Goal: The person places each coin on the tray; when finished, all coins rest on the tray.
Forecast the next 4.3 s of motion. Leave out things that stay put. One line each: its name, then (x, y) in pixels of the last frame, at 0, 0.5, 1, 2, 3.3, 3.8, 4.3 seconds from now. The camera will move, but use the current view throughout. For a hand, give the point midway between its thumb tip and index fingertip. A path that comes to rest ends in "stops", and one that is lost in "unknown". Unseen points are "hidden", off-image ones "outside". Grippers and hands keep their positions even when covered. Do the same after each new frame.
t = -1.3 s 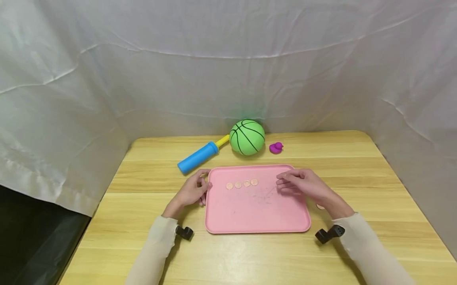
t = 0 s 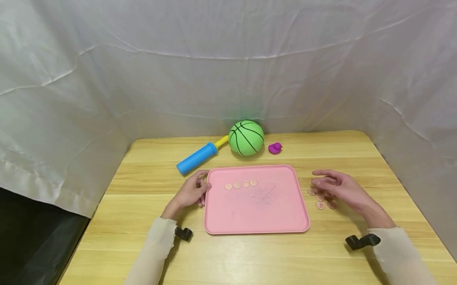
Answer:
pale pink coin: (311, 192) (311, 192) (310, 191) (309, 188) (278, 185) (270, 183) hidden
right hand: (316, 178) (309, 186) (308, 187) (306, 187) (280, 182) (272, 179) unknown

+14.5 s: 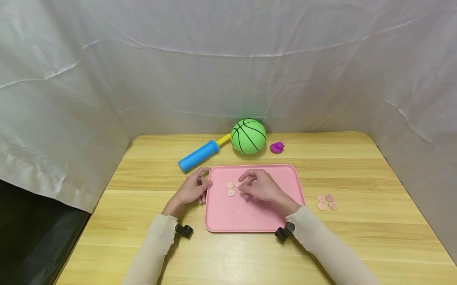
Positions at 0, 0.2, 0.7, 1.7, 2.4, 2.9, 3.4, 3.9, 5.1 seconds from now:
pale pink coin: (329, 197) (329, 197) (329, 197) (329, 197) (329, 197) (329, 197) (330, 194) (331, 192) (300, 186)
right hand: (241, 185) (247, 184) (266, 180) (317, 178) (329, 193) (328, 193) (326, 191) (327, 192) (302, 184)

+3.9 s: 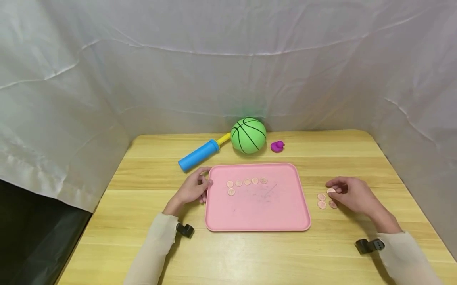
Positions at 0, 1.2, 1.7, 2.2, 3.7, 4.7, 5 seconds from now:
pale pink coin: (331, 191) (301, 185) (278, 187) (265, 188) (241, 190) stops
right hand: (327, 190) (302, 183) (281, 187) (266, 188) (241, 189) (272, 181) (286, 177)

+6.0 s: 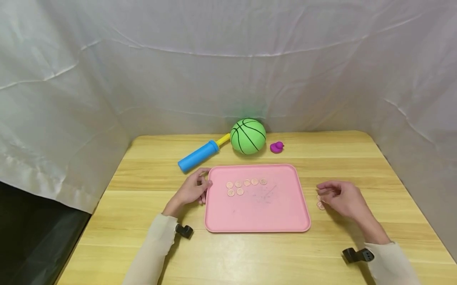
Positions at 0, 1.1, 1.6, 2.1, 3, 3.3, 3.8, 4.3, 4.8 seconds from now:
pale pink coin: (320, 197) (320, 193) (321, 192) (319, 192) (307, 188) (299, 190) (281, 189) (267, 191) (254, 191)
right hand: (319, 193) (318, 190) (316, 190) (316, 188) (305, 185) (299, 187) (282, 187) (268, 188) (254, 188)

